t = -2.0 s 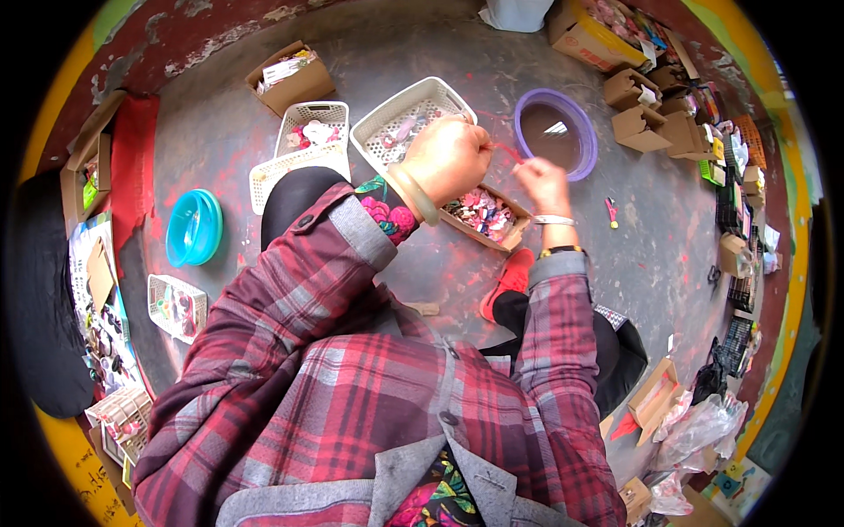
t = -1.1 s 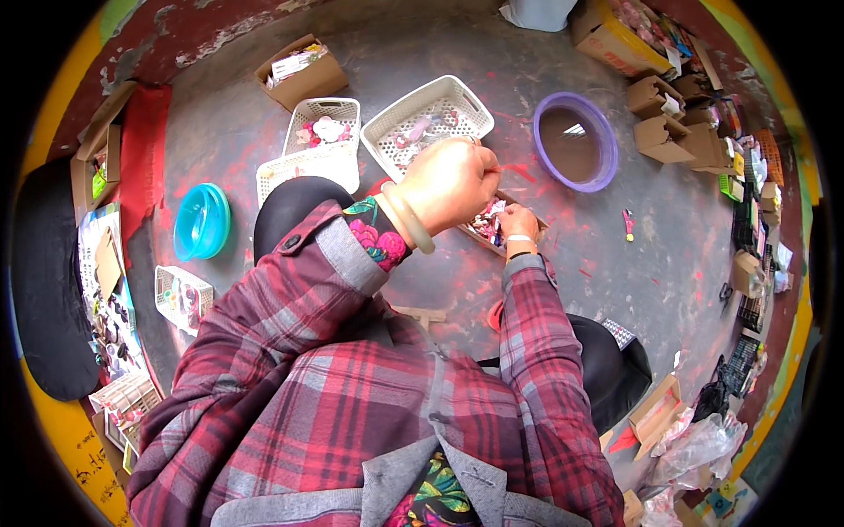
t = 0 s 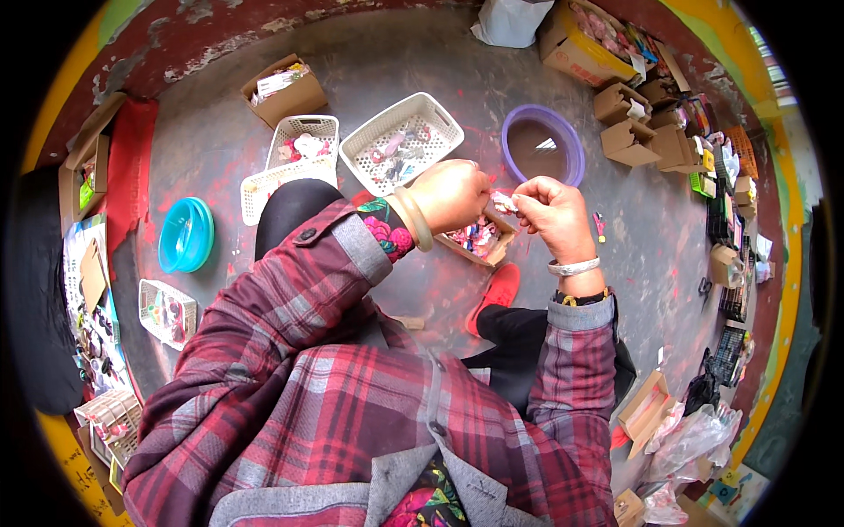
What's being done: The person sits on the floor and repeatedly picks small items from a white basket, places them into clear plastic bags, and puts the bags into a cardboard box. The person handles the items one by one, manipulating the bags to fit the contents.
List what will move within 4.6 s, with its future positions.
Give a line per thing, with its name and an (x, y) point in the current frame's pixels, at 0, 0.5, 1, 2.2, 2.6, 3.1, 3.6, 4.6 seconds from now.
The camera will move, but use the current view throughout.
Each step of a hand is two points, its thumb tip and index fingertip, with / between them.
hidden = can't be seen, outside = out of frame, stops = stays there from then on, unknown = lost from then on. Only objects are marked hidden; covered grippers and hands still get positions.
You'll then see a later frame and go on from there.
small clear plastic bag: hidden (503, 204) (506, 204) (511, 223) (513, 223) (519, 164) (515, 171) (501, 180)
small pink and white hair ornament: (502, 202) (508, 204) (505, 206) (512, 221) (511, 222) (506, 175) (511, 186) hidden
thin red peel-off strip: hidden hidden hidden hidden hidden (522, 134) (527, 145) (507, 161)
left hand: (483, 197)/(482, 192) (494, 203)/(497, 194) (501, 198)/(502, 196) (504, 229)/(505, 224) (505, 237)/(509, 230) (503, 166)/(511, 172) (508, 171)/(514, 176) (494, 164)/(504, 167)
right hand: (518, 197)/(515, 198) (517, 193)/(517, 194) (517, 199)/(520, 191) (525, 217)/(522, 209) (514, 219)/(525, 223) (539, 179)/(531, 169) (532, 174)/(523, 171) (525, 176)/(526, 164)

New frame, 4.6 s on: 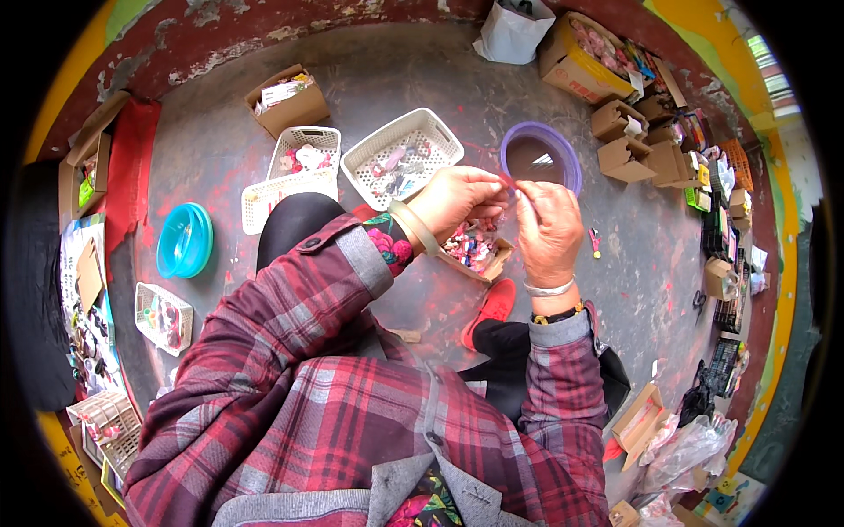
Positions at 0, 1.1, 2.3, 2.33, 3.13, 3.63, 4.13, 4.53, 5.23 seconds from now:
thin red peel-off strip: (508, 180) (519, 196) (524, 202) (528, 203) hidden hidden hidden hidden hidden
left hand: (495, 184)/(504, 186) (497, 190)/(506, 196) (503, 199)/(509, 201) (502, 197)/(508, 200) (492, 183)/(500, 188) (486, 175)/(494, 179) stops
right hand: (525, 196)/(526, 184) (551, 195)/(550, 192) (537, 199)/(538, 195) (541, 198)/(541, 194) (568, 223)/(568, 222) (502, 238)/(499, 234) (523, 237)/(517, 219) (506, 241)/(500, 231) (510, 255)/(504, 243)

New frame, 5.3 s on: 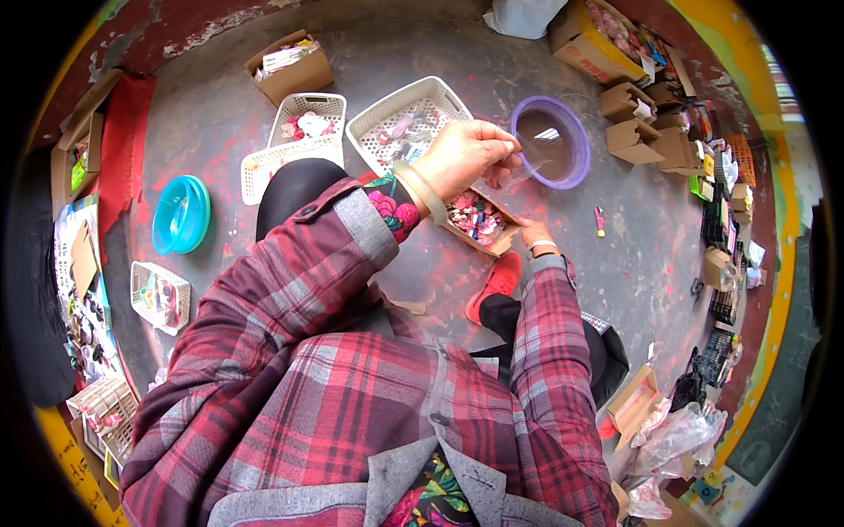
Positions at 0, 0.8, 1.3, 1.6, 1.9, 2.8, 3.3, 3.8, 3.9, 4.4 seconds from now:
small clear plastic bag: (518, 171) (522, 177) (530, 189) (534, 193) (536, 193) (538, 185) (536, 205) (555, 191) (538, 198) (464, 105)
small pink and white hair ornament: hidden (521, 186) (527, 195) (530, 202) (532, 202) (536, 190) (535, 210) (552, 195) (535, 202) (461, 110)
left hand: (512, 146)/(518, 151) (515, 149)/(526, 154) (529, 162)/(535, 162) (527, 156)/(538, 159) (522, 153)/(538, 158) (534, 163)/(537, 159) (528, 194)/(529, 182) (534, 167)/(540, 162) (535, 179)/(540, 173) (463, 93)/(461, 96)
right hand: (522, 231)/(516, 219) (548, 181)/(542, 165) (555, 178)/(553, 168) (562, 179)/(559, 165) (566, 183)/(559, 173) (553, 178)/(554, 169) (549, 195)/(547, 189) (576, 191)/(572, 188) (564, 189)/(561, 186) (601, 190)/(596, 189)

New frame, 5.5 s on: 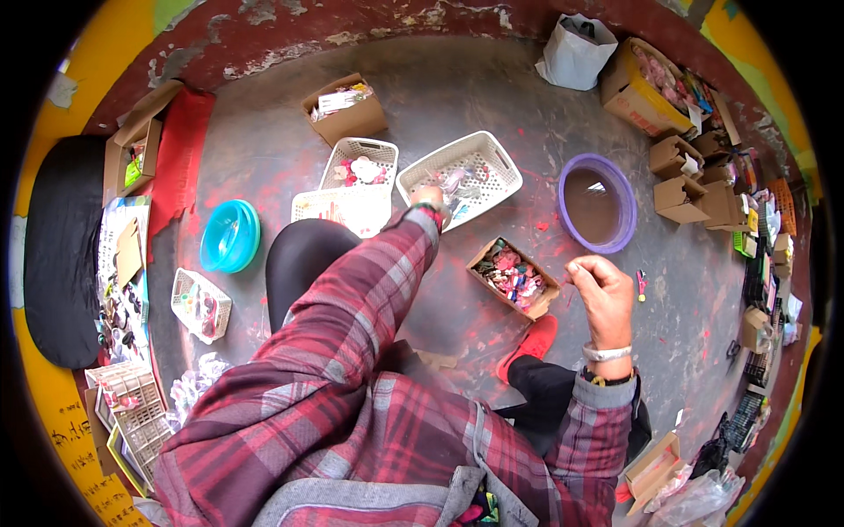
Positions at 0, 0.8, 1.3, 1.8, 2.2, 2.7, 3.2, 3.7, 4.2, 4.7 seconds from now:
left hand: (439, 211)/(433, 204) (443, 195)/(443, 179) (422, 211)/(424, 195) (334, 235)/(334, 235) (352, 220)/(345, 206) (359, 226)/(353, 213) (359, 225)/(352, 212) (362, 230)/(353, 217) (370, 230)/(361, 217) (366, 228)/(361, 222)
right hand: (574, 267)/(572, 271) (554, 274)/(553, 277) (541, 273)/(542, 274) (532, 277)/(531, 279) (530, 273)/(528, 279) (526, 270)/(524, 275) (522, 271)/(521, 276) stops

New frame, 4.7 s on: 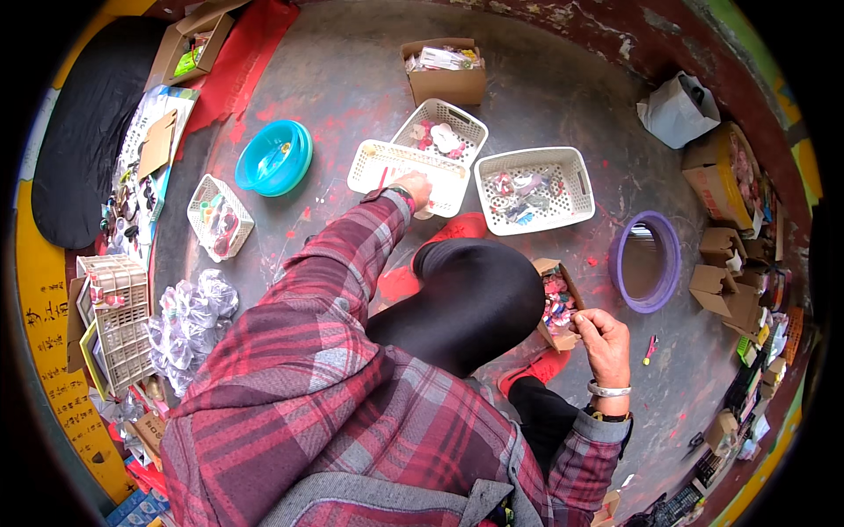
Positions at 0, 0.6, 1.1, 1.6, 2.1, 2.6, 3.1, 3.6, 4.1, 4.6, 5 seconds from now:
small clear plastic bag: hidden hidden hidden hidden (631, 211) (656, 334) (630, 343) (627, 335) (627, 327) (628, 314) hidden
left hand: (426, 199)/(422, 191) (423, 195)/(422, 191) (426, 196)/(424, 191) (430, 173)/(428, 171) (609, 202)/(612, 206) (655, 305)/(647, 294) (636, 334)/(629, 331) (626, 327)/(625, 325) (620, 321)/(619, 315) (621, 305)/(628, 298) (622, 293)/(621, 285)
right hand: (581, 317)/(575, 320) (578, 319)/(574, 321) (578, 320)/(573, 320) (576, 321)/(572, 324) (617, 326)/(657, 305) (662, 354)/(663, 345) (646, 348)/(640, 338) (635, 342)/(637, 336) (631, 332)/(635, 327) (634, 328)/(639, 324) (636, 306)/(637, 301)

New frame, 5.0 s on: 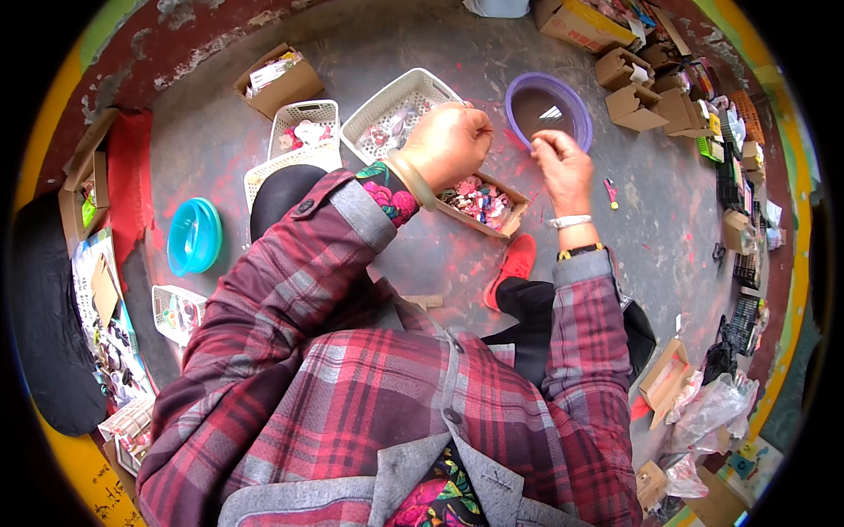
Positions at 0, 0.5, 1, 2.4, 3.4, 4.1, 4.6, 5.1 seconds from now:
small pink fabric hair bow: hidden hidden hidden (530, 151) (522, 169) (518, 181) (524, 178) hidden
left hand: (488, 135)/(486, 132) (485, 141)/(482, 135) (484, 140)/(480, 135) (503, 152)/(494, 152) (505, 166)/(504, 162) (506, 169)/(507, 167) (514, 169)/(511, 169) (517, 175)/(513, 178)
right hand: (531, 146)/(529, 141) (501, 206)/(499, 201) (501, 205)/(502, 205) (545, 162)/(547, 147) (536, 183)/(537, 169) (523, 184)/(529, 178) (523, 179)/(527, 160) (518, 188)/(524, 176)

